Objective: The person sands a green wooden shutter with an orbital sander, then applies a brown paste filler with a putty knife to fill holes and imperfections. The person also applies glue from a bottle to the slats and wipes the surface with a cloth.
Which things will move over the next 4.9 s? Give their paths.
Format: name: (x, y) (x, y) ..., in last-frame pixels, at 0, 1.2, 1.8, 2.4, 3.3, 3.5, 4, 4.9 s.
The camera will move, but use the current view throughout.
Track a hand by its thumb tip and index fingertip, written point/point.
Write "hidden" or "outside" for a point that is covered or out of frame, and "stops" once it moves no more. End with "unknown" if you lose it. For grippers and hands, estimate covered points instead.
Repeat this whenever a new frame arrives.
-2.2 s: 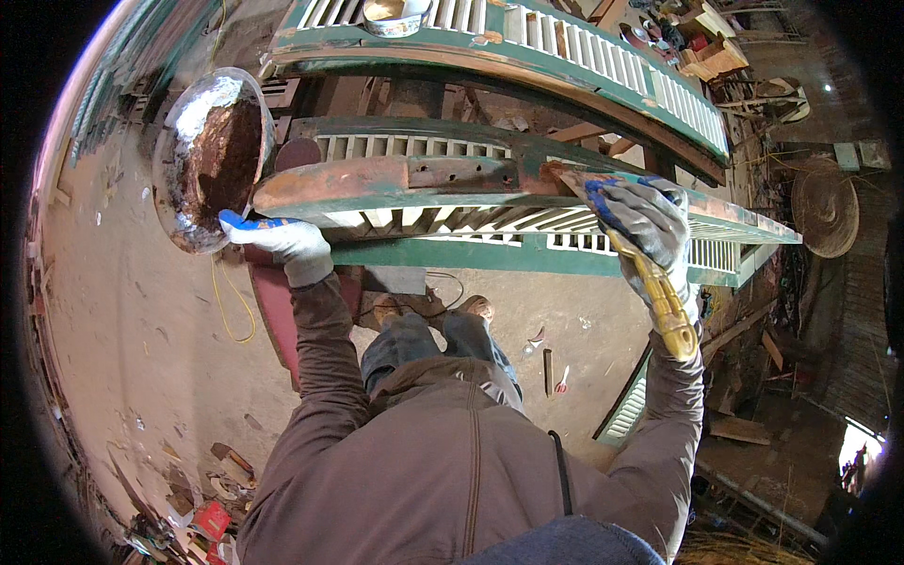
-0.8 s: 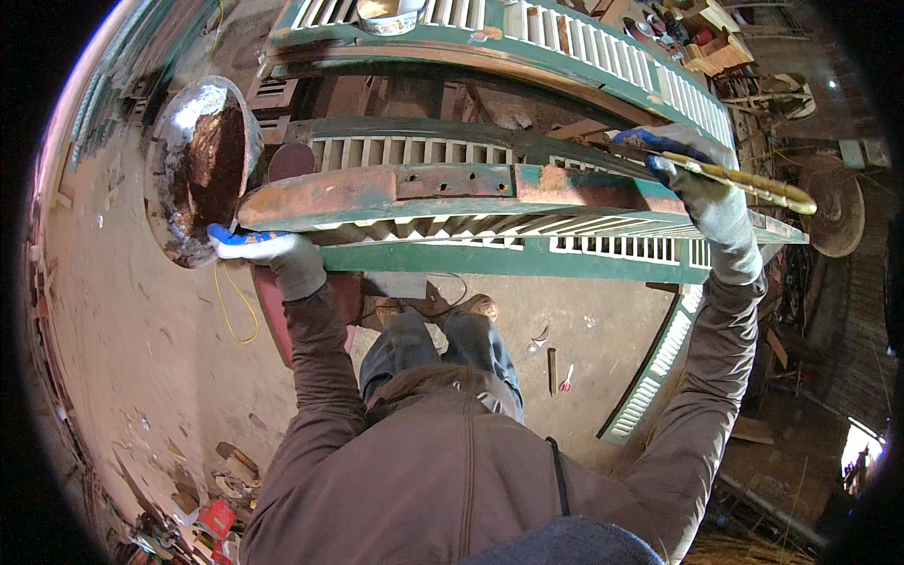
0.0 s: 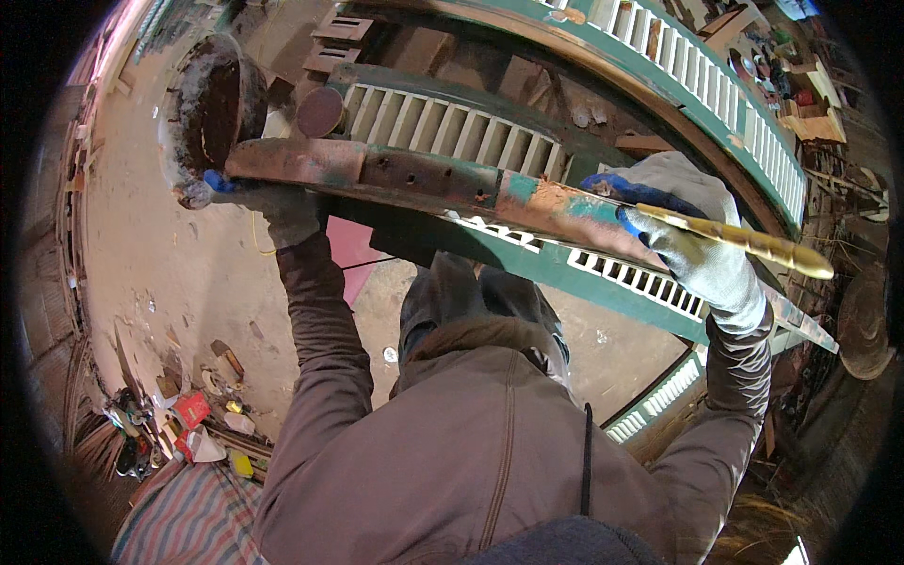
metal bowl of brown filler: (212, 119) (214, 123) (217, 117) (215, 119) (219, 111) (228, 101) (252, 58) (234, 55)
yellow-handled putty knife: (685, 223) (589, 328) (672, 318) (665, 255) (775, 314) (746, 406) (699, 404) (701, 351)
left hand: (246, 148)/(220, 148) (274, 156)/(244, 148) (277, 149)/(249, 141) (262, 155)/(238, 148) (266, 155)/(242, 145) (256, 151)/(230, 141) (259, 123)/(211, 108) (239, 119)/(202, 100)
right hand: (630, 230)/(628, 183) (582, 299)/(579, 270) (633, 278)/(647, 250) (611, 250)/(609, 208) (760, 287)/(764, 252) (756, 405)/(770, 371) (703, 398)/(719, 382) (700, 331)/(727, 306)

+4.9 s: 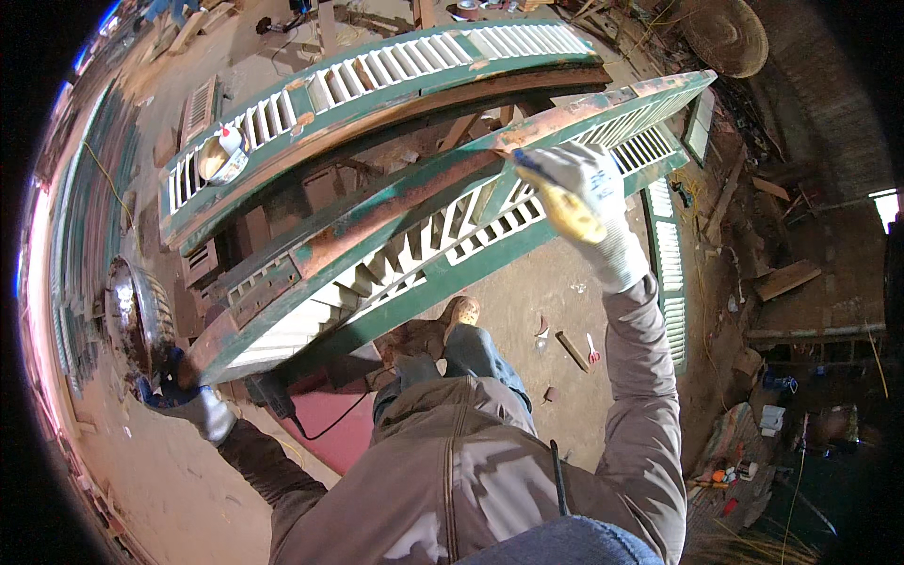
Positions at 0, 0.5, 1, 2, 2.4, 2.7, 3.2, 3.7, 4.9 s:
metal bowl of brown filler: (138, 325) (137, 321) (77, 339) (561, 32) (598, 29) (630, 32) (624, 35) (641, 38) (633, 35)
yellow-handled putty knife: (554, 195) (551, 234) (654, 213) (667, 181) (709, 161) (706, 132) (709, 111) (646, 29) (710, 96)
left hand: (172, 364)/(142, 369) (172, 363)/(138, 362) (101, 391)/(90, 395) (561, 69)/(550, 58) (598, 62)/(593, 56) (632, 54)/(624, 48) (641, 71)/(601, 45) (652, 82)/(618, 34) (646, 63)/(614, 38)
right hand: (536, 188)/(525, 151) (532, 229)/(528, 197) (640, 202)/(632, 183) (646, 165)/(644, 138) (695, 151)/(688, 137) (702, 125)/(690, 117) (694, 93)/(692, 78) (644, 43)/(646, 44) (705, 93)/(696, 87)

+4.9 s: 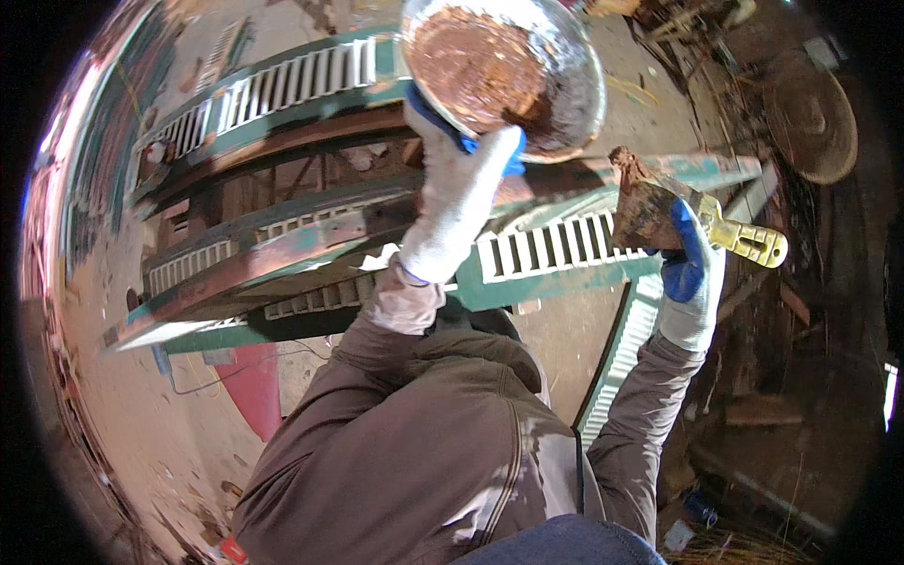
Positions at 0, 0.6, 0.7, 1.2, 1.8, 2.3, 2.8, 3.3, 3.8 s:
metal bowl of brown filler: (503, 73) (474, 82) (476, 83) (476, 85) (476, 90) (470, 86) (475, 91) (469, 85) (469, 73)
yellow-handled putty knife: (692, 226) (635, 246) (621, 255) (663, 238) (632, 249) (646, 233) (638, 241) (638, 216) (651, 321)
left hand: (514, 137)/(453, 82) (471, 167)/(471, 134) (473, 166)/(474, 133) (463, 196)/(488, 144) (474, 197)/(481, 149) (470, 192)/(479, 150) (475, 200)/(482, 153) (468, 194)/(464, 144) (472, 190)/(439, 132)
right hand: (681, 217)/(674, 197) (629, 226)/(632, 190) (612, 227)/(618, 191) (635, 217)/(637, 188) (615, 222)/(618, 195) (631, 218)/(627, 195) (627, 231)/(626, 197) (597, 215)/(603, 195) (634, 297)/(639, 274)

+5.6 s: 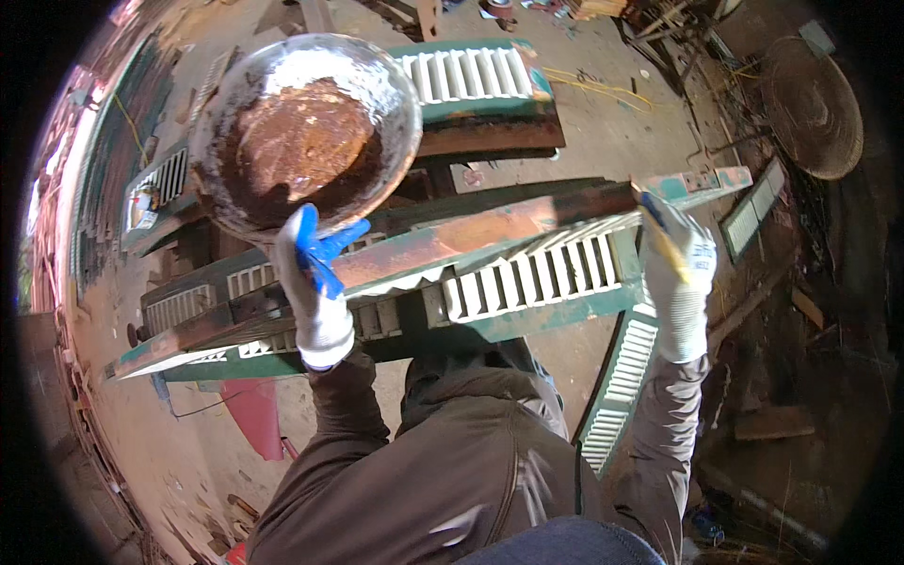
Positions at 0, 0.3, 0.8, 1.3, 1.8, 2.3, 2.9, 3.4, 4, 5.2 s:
metal bowl of brown filler: (305, 138) (306, 137) (305, 139) (305, 141) (307, 144) (309, 150) (306, 142) (305, 140) (289, 138) (266, 157)
yellow-handled putty knife: (657, 233) (579, 289) (632, 264) (631, 273) (657, 272) (675, 232) (662, 302) (637, 310) (756, 276) (755, 209)
left hand: (312, 258)/(306, 204) (313, 255)/(292, 202) (318, 262)/(292, 207) (310, 255)/(291, 216) (312, 251)/(289, 217) (299, 254)/(285, 224) (302, 247)/(290, 213) (312, 248)/(290, 208) (292, 232)/(271, 202) (299, 256)/(253, 224)
right hand: (649, 223)/(653, 195) (569, 264)/(584, 228) (620, 239)/(620, 214) (615, 240)/(619, 217) (620, 250)/(617, 222) (644, 218)/(648, 204) (625, 256)/(621, 233) (599, 275)/(594, 250) (748, 249)/(755, 231) (746, 203)/(746, 189)

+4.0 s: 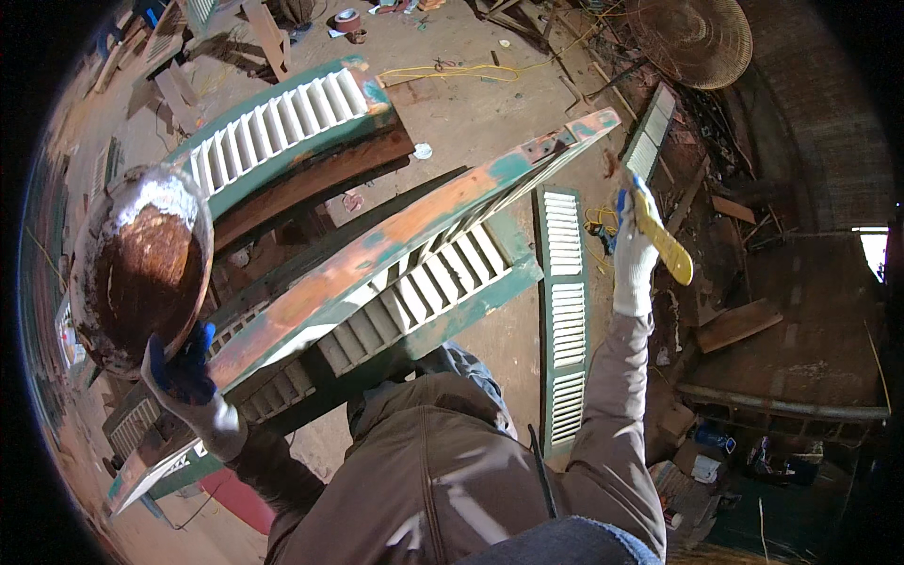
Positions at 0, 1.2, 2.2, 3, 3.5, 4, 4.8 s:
metal bowl of brown filler: (143, 268) (136, 286) (137, 283) (133, 268) (132, 267) (143, 296) (142, 521)
yellow-handled putty knife: (647, 223) (628, 153) (651, 124) (644, 148) (656, 260) (572, 172) (222, 283)
green louvered wooden shutter: (339, 294) (339, 294) (339, 294) (339, 294) (339, 294) (339, 294) (223, 327)
left hand: (174, 354)/(152, 330) (193, 366)/(149, 350) (172, 369)/(148, 344) (162, 342)/(142, 323) (132, 338)/(133, 310) (133, 383)/(130, 331) (171, 555)/(163, 535)
right hand: (629, 199)/(632, 178) (616, 150)/(612, 135) (631, 126)/(638, 119) (618, 150)/(620, 139) (645, 248)/(643, 238) (563, 188)/(556, 163) (213, 294)/(187, 274)

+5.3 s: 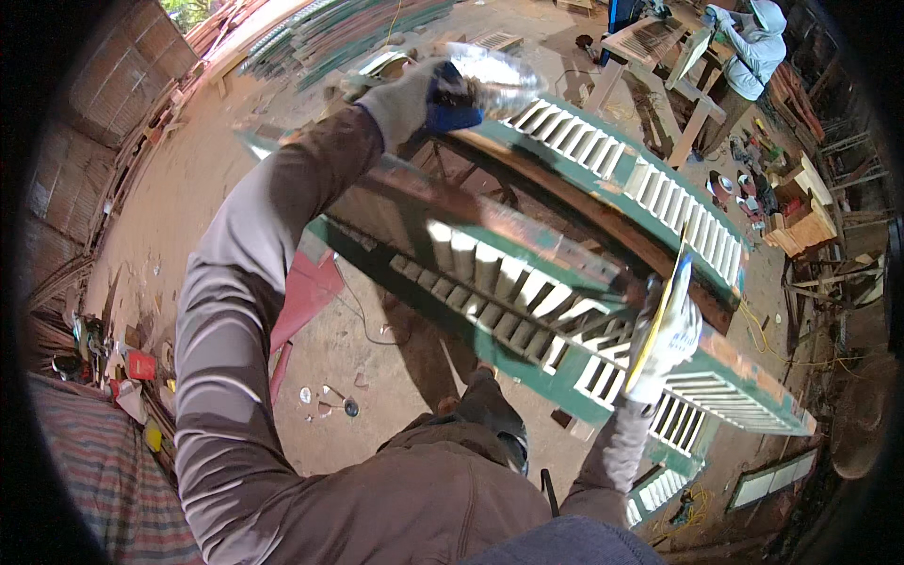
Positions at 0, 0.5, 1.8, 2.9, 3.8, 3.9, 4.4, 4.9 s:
metal bowl of brown filler: (483, 82) (563, 127) (578, 135) stops
yellow-handled putty knife: (661, 314) (665, 307) (718, 258) (722, 267) (715, 405) (717, 429) (652, 493) (615, 488)
green louvered wooden shutter: (530, 275) (542, 291) (502, 255) (488, 244) (471, 302) (454, 302) (486, 338) (487, 307)
left hand: (455, 67)/(467, 75) (546, 133)/(546, 136) (425, 240)/(408, 244) (435, 221)/(402, 209) (367, 257)/(350, 240) (299, 262)/(320, 252) (308, 305)/(329, 291) (344, 273)/(359, 261)
right hand: (652, 281)/(688, 260) (651, 301)/(674, 286) (702, 251)/(716, 235) (711, 264)/(724, 248) (694, 378)/(713, 372) (691, 399)/(709, 395) (641, 461)/(660, 463) (603, 468)/(622, 474)

